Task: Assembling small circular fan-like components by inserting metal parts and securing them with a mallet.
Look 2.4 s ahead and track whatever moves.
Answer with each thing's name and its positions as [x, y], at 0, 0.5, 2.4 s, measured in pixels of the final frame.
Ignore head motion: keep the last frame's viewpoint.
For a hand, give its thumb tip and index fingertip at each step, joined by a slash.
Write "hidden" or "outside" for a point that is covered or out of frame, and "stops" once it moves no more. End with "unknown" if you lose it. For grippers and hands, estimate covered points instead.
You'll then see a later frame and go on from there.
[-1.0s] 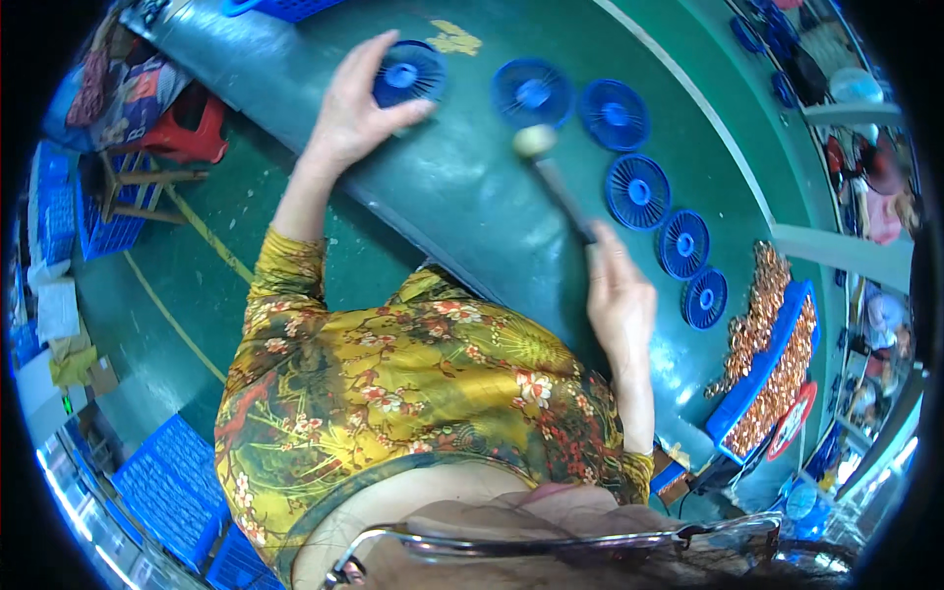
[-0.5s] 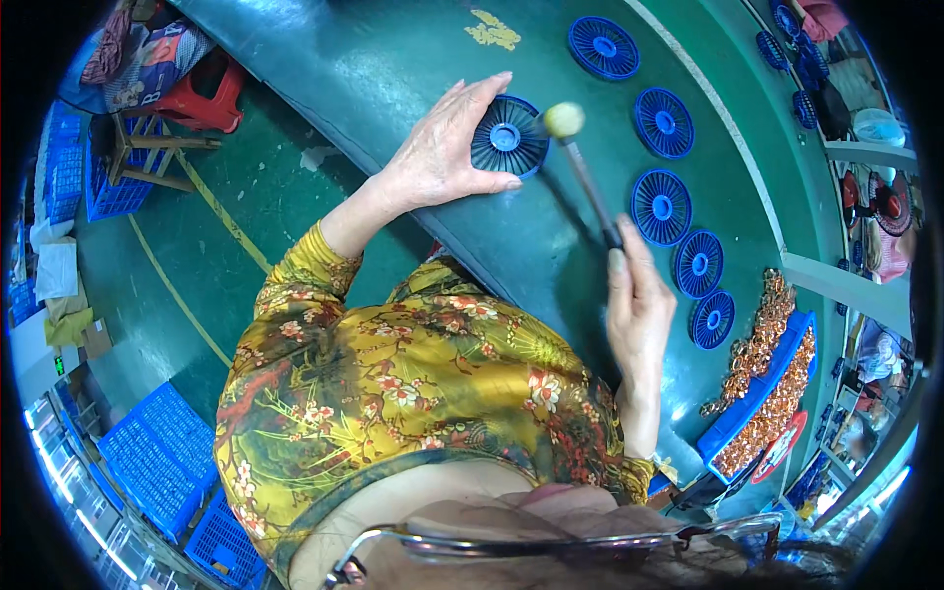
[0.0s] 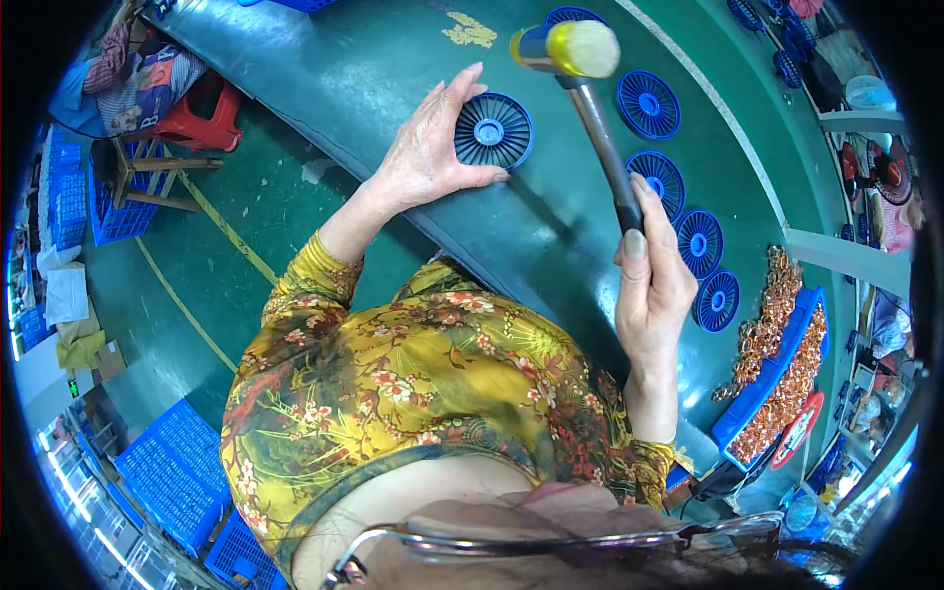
mallet with yellow head: [593, 121] [637, 269] [707, 107]
blue plastic fan disc: [490, 133] [512, 137] outside
left hand: [500, 174]/[479, 67] [511, 183]/[519, 84] outside
right hand: [614, 231]/[622, 185] [663, 306]/[680, 306] [720, 148]/[736, 165]

